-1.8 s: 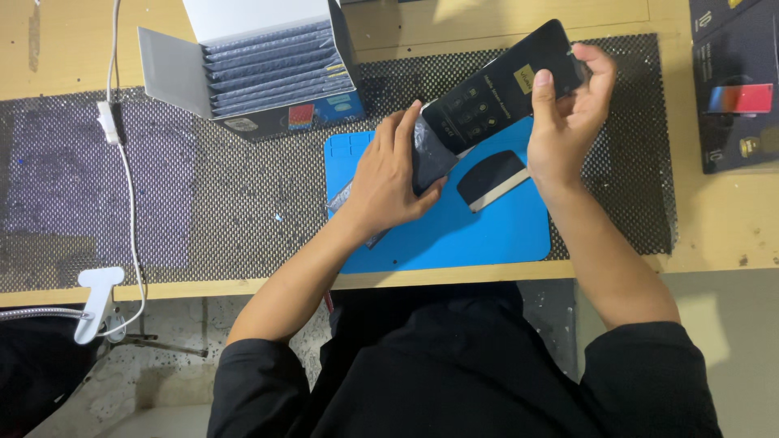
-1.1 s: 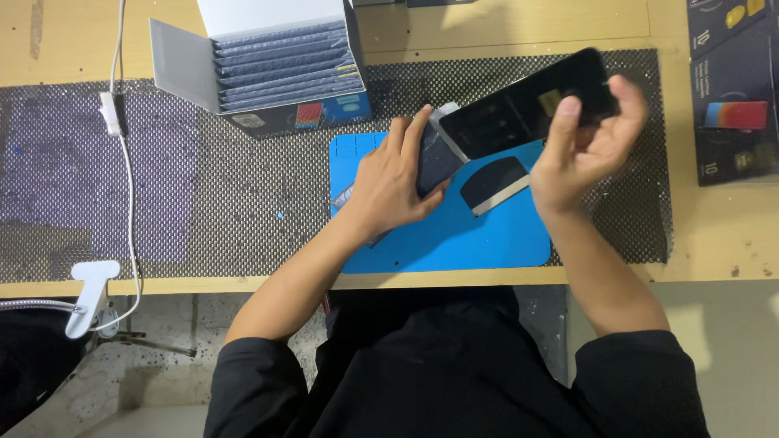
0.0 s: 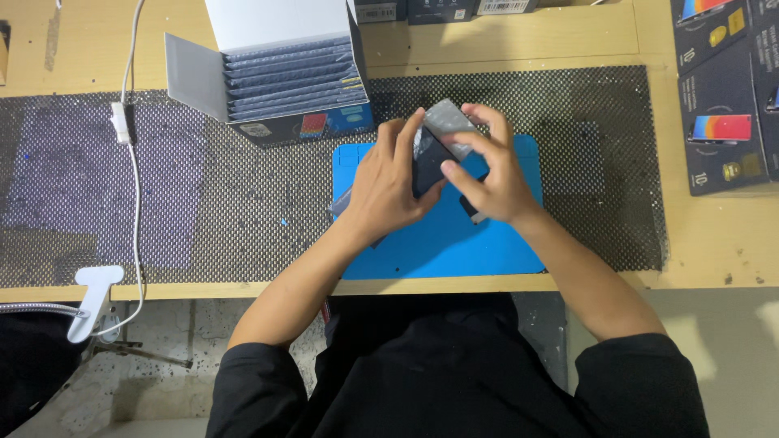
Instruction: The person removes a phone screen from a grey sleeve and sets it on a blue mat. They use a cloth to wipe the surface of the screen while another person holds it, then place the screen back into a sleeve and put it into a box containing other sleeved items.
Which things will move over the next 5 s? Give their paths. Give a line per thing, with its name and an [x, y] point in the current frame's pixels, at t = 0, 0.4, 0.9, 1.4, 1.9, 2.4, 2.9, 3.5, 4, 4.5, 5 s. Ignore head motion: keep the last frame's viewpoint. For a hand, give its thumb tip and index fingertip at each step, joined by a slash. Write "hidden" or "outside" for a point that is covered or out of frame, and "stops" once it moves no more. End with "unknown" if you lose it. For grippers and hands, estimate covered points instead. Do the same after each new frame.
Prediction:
grey bubble sleeve: [421, 164] [422, 181] [429, 193] [427, 190] [281, 90] [312, 74] [309, 68] [296, 56] [312, 63] [311, 70] [311, 59]
left hand: [439, 184]/[420, 109] [412, 137]/[415, 96] [397, 147]/[415, 143] [420, 142]/[405, 118] [297, 104]/[280, 79] [285, 83]/[287, 79] [283, 77]/[287, 64] [273, 77]/[263, 62] [285, 76]/[280, 69] [296, 86]/[280, 73] [291, 74]/[273, 74]
right hand: [444, 162]/[444, 142] [460, 145]/[485, 89] [464, 137]/[462, 133] [450, 148]/[442, 129] [509, 114]/[479, 105] [500, 114]/[474, 125] [483, 127]/[462, 137] [468, 137]/[450, 146] [462, 143]/[446, 150] [351, 124]/[344, 104] [345, 103]/[355, 79]

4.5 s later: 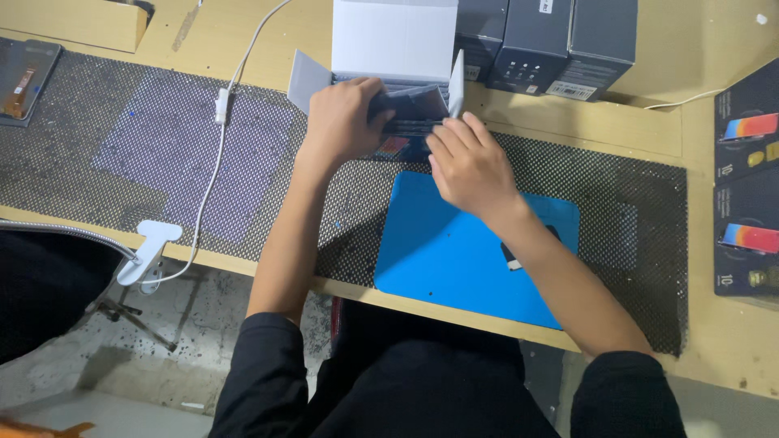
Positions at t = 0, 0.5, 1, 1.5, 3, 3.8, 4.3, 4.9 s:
dark cardboard box with white interior: [392, 109] [392, 109] [392, 109] [393, 112] [489, 177] [498, 184] [499, 183] [493, 187]
left hand: [387, 114]/[377, 101] [382, 103]/[367, 100] [389, 119]/[380, 91] [407, 146]/[394, 116] [472, 216]/[479, 207] [440, 161]/[451, 155] [456, 205]/[467, 175] [447, 198]/[459, 183]
right hand: [428, 156]/[427, 138] [425, 137]/[438, 120] [445, 115]/[446, 79] [436, 133]/[436, 117] [527, 229]/[532, 221] [560, 171]/[547, 175] [537, 246]/[529, 210] [513, 234]/[514, 213]

